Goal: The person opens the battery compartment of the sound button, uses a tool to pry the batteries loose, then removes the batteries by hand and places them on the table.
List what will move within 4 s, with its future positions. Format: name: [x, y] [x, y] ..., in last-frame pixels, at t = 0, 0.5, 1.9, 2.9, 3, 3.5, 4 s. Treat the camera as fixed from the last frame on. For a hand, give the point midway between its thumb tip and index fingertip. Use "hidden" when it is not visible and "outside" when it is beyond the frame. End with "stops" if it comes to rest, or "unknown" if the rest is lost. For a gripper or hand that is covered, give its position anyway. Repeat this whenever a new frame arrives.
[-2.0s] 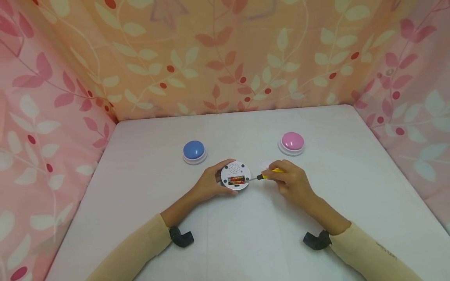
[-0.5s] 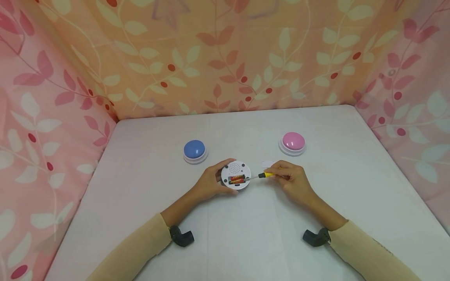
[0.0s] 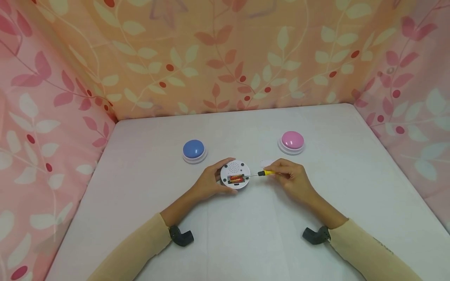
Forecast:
yellow-handled screwdriver: [268, 173] [268, 178] [298, 181] [305, 190] [305, 190] [309, 193] [309, 193]
right hand: [268, 175] [266, 177] [298, 176] [300, 185] [300, 186] [294, 179] [263, 176]

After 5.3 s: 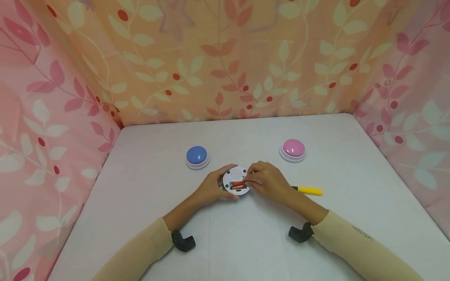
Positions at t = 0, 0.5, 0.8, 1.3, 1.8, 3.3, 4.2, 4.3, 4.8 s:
orange and black battery: [238, 183] [242, 177] [250, 157] [252, 140] [251, 135] [249, 140] stops
right hand: [244, 184] [248, 177] [257, 158] [256, 138] [255, 133] [254, 138] [248, 152] [248, 156] [245, 176]

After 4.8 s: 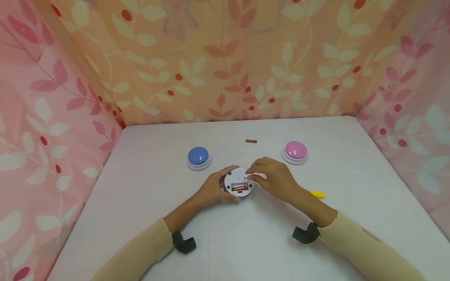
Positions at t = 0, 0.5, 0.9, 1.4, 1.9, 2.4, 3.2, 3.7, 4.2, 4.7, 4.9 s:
orange and black battery: [240, 188] [240, 188] [240, 188] [239, 189] [239, 189] [240, 188] [241, 185] [246, 177] [247, 160] [250, 146] [250, 146]
right hand: [247, 178] [246, 188] [246, 189] [243, 191] [243, 190] [244, 190] [247, 185] [253, 177] [254, 160] [254, 145] [253, 145]

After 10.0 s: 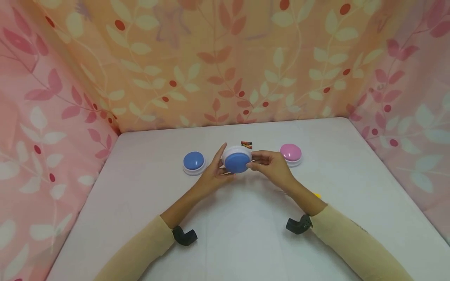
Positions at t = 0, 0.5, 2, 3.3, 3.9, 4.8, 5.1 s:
left hand: [230, 159] [229, 162] [235, 168] [229, 169] [200, 155] [190, 164] [190, 164]
right hand: [247, 161] [246, 158] [244, 166] [244, 162] [218, 162] [196, 164] [197, 165]

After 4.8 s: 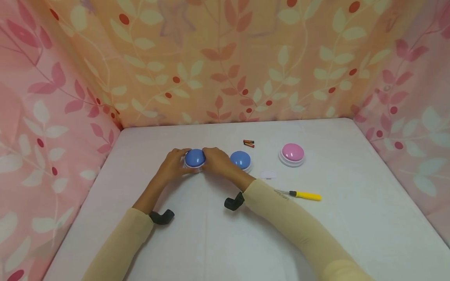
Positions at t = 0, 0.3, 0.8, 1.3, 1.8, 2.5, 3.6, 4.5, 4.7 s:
blue and white sound button: [195, 159] [195, 160] [201, 163] [210, 165] [219, 168] [230, 176] [243, 181] stops
left hand: [192, 161] [192, 162] [199, 163] [208, 166] [216, 167] [226, 171] [235, 183] stops
right hand: [198, 161] [199, 162] [205, 162] [216, 166] [224, 169] [235, 180] [251, 181] [249, 187] [248, 189]

